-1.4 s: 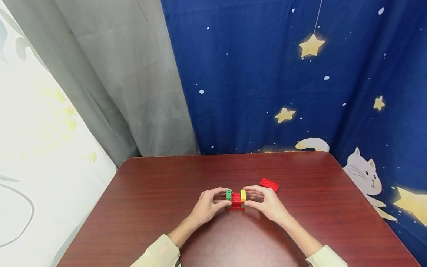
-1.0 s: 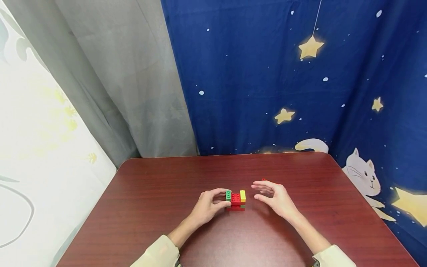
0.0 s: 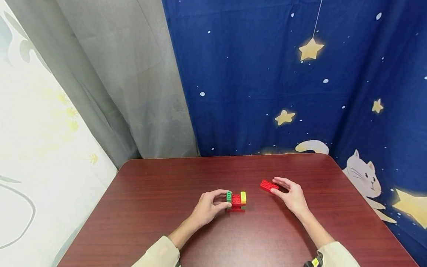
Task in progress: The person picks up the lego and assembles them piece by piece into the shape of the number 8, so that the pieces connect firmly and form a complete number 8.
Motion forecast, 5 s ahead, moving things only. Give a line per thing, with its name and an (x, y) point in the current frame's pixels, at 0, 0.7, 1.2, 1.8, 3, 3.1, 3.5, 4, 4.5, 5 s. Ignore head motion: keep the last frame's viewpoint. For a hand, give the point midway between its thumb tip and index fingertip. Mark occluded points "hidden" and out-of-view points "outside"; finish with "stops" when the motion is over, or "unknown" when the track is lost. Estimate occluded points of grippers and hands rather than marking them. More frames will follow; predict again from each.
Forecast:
red lego brick: (269, 186) (269, 186) (269, 186) (264, 184) (240, 190) (239, 190) (237, 192) stops
right hand: (269, 185) (269, 187) (269, 188) (263, 186) (239, 191) (238, 191) stops

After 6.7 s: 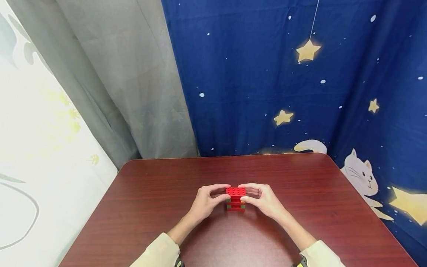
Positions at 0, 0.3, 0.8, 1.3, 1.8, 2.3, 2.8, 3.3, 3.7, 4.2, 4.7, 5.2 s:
right hand: (236, 193) (235, 194) (235, 193) (235, 194) (235, 193) (235, 193) (240, 196) (240, 199) stops

